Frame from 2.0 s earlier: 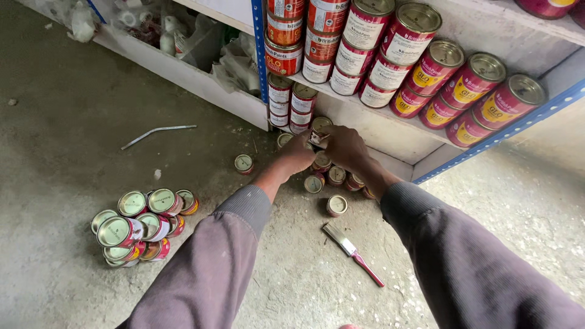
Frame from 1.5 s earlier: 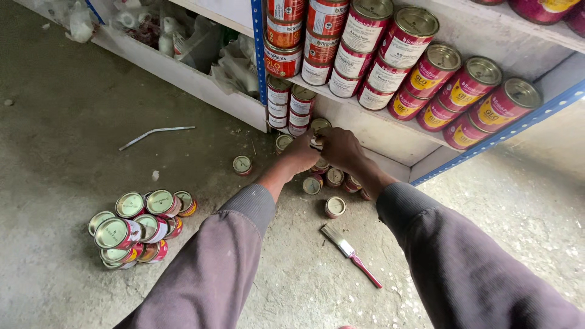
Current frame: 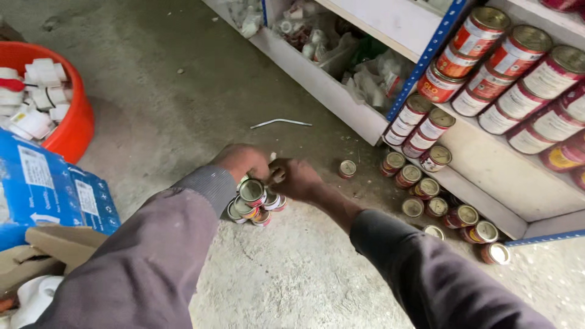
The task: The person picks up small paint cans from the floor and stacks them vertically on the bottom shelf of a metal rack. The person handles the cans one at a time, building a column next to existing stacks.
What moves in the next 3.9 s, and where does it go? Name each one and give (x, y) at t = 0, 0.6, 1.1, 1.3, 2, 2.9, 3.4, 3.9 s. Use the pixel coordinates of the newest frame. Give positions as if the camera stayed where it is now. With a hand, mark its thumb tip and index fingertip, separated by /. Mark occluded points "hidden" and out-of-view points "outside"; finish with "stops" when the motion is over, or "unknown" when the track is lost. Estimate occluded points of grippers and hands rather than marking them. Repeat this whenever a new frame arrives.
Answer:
small red paint can with patchy white label: (274, 175) (292, 174) (353, 167) (376, 166) (452, 151) stops
left hand: (263, 173)/(260, 172) (296, 173)/(293, 163) (356, 174)/(346, 148) (382, 174)/(364, 147) (422, 175)/(427, 152) (425, 173)/(432, 151) (428, 173)/(437, 152) (420, 173)/(428, 152)
right hand: (270, 184)/(270, 168) (300, 172)/(292, 160) (363, 166)/(366, 166) (385, 166)/(385, 161) (459, 159)/(457, 151) (460, 157)/(453, 150) (460, 160)/(453, 155) (451, 169)/(452, 162)

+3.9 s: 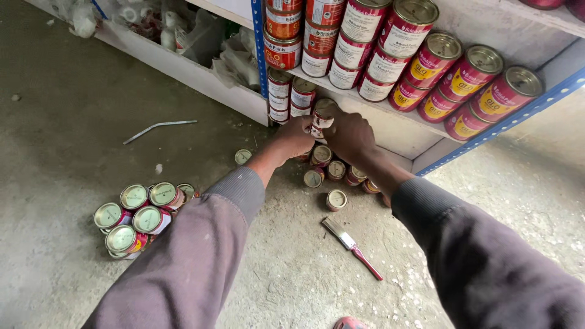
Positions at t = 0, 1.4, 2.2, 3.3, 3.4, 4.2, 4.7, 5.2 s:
small red paint can with worn label: (166, 196) (183, 183) (289, 136) (322, 104) stops
left hand: (307, 141)/(313, 117) (178, 199)/(183, 182) (283, 142)/(282, 127) (316, 128)/(320, 99) (313, 132)/(315, 93) (316, 125)/(316, 88) (315, 129)/(317, 89) (316, 131)/(317, 90)
right hand: (331, 129)/(332, 121) (197, 183)/(185, 176) (301, 139)/(298, 126) (329, 117)/(339, 98) (331, 115)/(339, 96) (330, 109)/(338, 101) stops

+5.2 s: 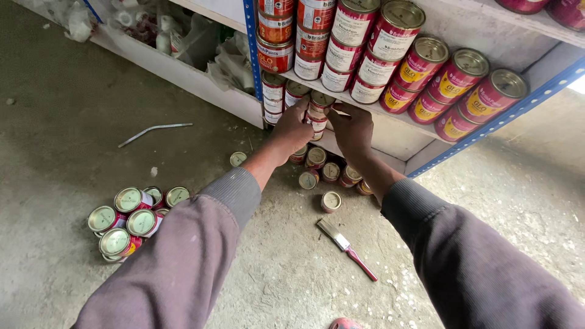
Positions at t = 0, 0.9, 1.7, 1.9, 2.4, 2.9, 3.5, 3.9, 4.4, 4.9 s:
small magenta paint can with white label: (132, 201) (132, 201) (158, 178) (166, 172) (184, 156) (256, 133) (315, 145) (343, 139) (334, 136) (331, 137)
left hand: (313, 132)/(313, 91) (300, 136)/(302, 110) (154, 174)/(150, 175) (139, 194)/(142, 189) (186, 166)/(186, 140) (260, 137)/(254, 134) (302, 151)/(308, 134) (308, 145)/(315, 139) (321, 151)/(321, 136) (322, 152)/(329, 133)
right hand: (327, 109)/(334, 104) (303, 136)/(311, 122) (156, 178)/(153, 169) (158, 193)/(155, 178) (194, 175)/(190, 147) (246, 152)/(264, 127) (305, 159)/(316, 143) (335, 145)/(356, 130) (331, 139)/(346, 126) (346, 139)/(343, 133)

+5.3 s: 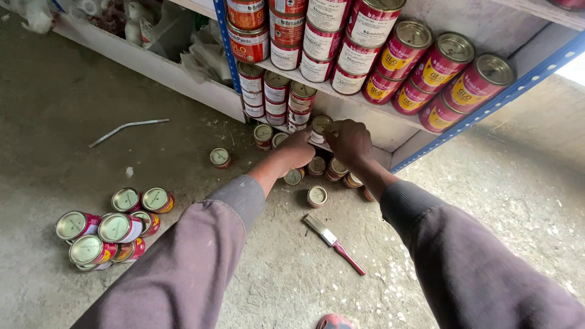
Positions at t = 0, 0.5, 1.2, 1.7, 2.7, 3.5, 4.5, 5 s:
small magenta paint can with white label: (120, 228) (120, 228) (120, 228) (120, 228) (120, 228) (138, 217) (322, 122) (320, 121)
left hand: (312, 153)/(315, 126) (301, 149)/(306, 129) (309, 146)/(305, 127) (306, 146)/(307, 126) (125, 176)/(136, 176) (117, 206)/(130, 212) (311, 137)/(318, 121) (315, 140)/(320, 117)
right hand: (331, 132)/(323, 129) (331, 131)/(323, 127) (328, 133)/(326, 124) (328, 133)/(322, 126) (136, 184)/(128, 167) (158, 211)/(158, 206) (333, 130)/(331, 125) (331, 125)/(328, 121)

